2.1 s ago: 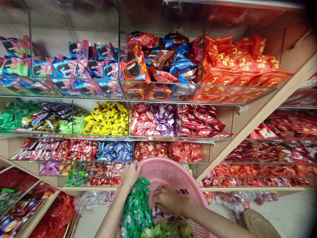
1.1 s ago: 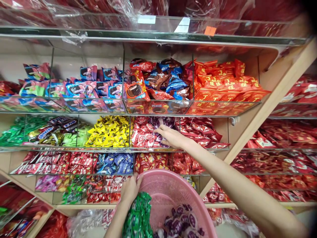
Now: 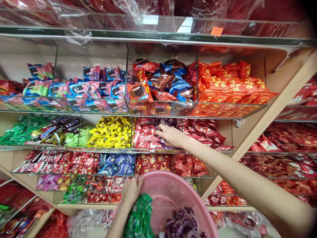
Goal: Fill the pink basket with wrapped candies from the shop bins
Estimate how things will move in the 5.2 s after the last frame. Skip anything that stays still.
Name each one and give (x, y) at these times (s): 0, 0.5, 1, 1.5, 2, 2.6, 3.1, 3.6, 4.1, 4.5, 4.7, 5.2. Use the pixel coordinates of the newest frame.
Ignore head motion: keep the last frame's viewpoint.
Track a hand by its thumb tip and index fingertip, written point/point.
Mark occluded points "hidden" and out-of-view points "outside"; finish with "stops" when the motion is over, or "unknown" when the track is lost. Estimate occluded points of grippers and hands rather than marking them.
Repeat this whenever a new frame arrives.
pink plastic basket: (165, 218) (165, 219) (165, 219) (165, 219) (168, 228) (168, 230) (167, 230) (168, 231) (167, 231) (167, 230) (167, 226) (167, 223)
handful of purple-and-white candies: hidden hidden hidden (163, 137) (165, 184) outside outside outside hidden hidden hidden hidden
right hand: (166, 140)/(155, 134) (165, 142)/(156, 135) (164, 144)/(156, 137) (165, 142)/(157, 133) (173, 197)/(157, 180) outside outside outside/(176, 236) outside/(183, 226) outside/(174, 235) outside/(174, 230) (163, 135)/(162, 125)

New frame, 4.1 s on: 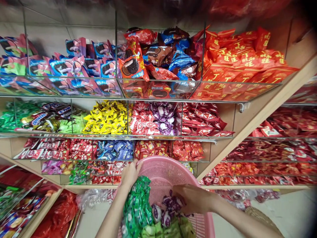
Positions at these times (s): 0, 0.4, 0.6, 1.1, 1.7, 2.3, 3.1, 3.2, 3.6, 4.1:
pink plastic basket: (163, 206) (163, 206) (163, 202) (163, 200) (163, 198) (163, 199) (164, 205) stops
handful of purple-and-white candies: hidden hidden hidden hidden hidden (159, 112) (158, 159) (160, 168) (181, 201) hidden
right hand: (185, 212)/(178, 203) (176, 216)/(170, 210) (173, 221)/(169, 206) (161, 120)/(159, 111) (156, 118)/(156, 111) (156, 115)/(158, 109) (160, 168)/(156, 159) (162, 179)/(158, 170) (190, 217)/(181, 209) (179, 224)/(176, 204)

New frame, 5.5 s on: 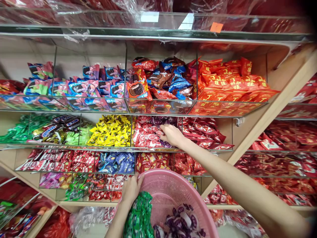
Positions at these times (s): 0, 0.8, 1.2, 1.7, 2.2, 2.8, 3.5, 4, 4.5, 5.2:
pink plastic basket: (165, 217) (166, 220) (168, 226) (168, 225) (167, 222) (166, 217) (167, 219) (168, 221) stops
red-and-white wrapped candy: (160, 133) (148, 144) (156, 204) (157, 220) stops
red-and-white wrapped candies: hidden hidden hidden hidden hidden (153, 139) (157, 138) (156, 197) (154, 204) (152, 206)
right hand: (162, 135)/(160, 132) (151, 145)/(150, 141) (159, 208)/(157, 204) (162, 228)/(156, 221) (159, 221)/(153, 213) (158, 145)/(150, 139) (157, 147)/(153, 140) (158, 206)/(153, 201) (155, 211)/(151, 206) (152, 206)/(151, 203)

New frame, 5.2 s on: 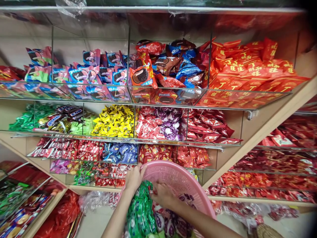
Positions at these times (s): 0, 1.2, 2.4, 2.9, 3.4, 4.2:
right hand: (153, 194)/(153, 192) (154, 185)/(154, 189) (144, 136)/(136, 127) (144, 138)/(136, 128) (144, 136)/(137, 129) (145, 133)/(137, 127)

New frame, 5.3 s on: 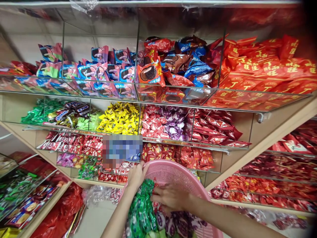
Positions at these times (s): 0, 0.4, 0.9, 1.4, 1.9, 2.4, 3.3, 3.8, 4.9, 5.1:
pink plastic basket: (172, 208) (172, 208) (170, 206) (169, 203) (169, 203) (169, 203) (169, 205) (170, 207) stops
red-and-white wrapped candies: (156, 192) (156, 191) (152, 184) (153, 179) (153, 179) (153, 179) (153, 179) (153, 179) hidden hidden
red-and-white wrapped candies: hidden hidden hidden hidden hidden hidden (152, 123) (149, 124) (153, 167) (156, 178)
right hand: (161, 208)/(152, 200) (161, 195)/(152, 184) (156, 183)/(146, 179) (155, 132)/(151, 127) (151, 127)/(155, 118) (152, 127)/(154, 119) (153, 126)/(151, 122) (151, 127)/(149, 121) (152, 171)/(151, 165) (154, 179)/(155, 177)

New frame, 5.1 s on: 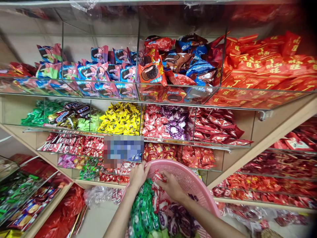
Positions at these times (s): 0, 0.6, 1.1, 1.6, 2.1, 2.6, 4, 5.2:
red-and-white wrapped candies: hidden hidden hidden hidden hidden hidden (149, 125) (157, 180)
right hand: (156, 179)/(157, 177) (156, 177)/(158, 179) (152, 180)/(155, 176) (151, 129)/(152, 128) (142, 135)/(145, 120) (142, 134)/(144, 123) (146, 129)/(148, 127) (157, 185)/(154, 180)

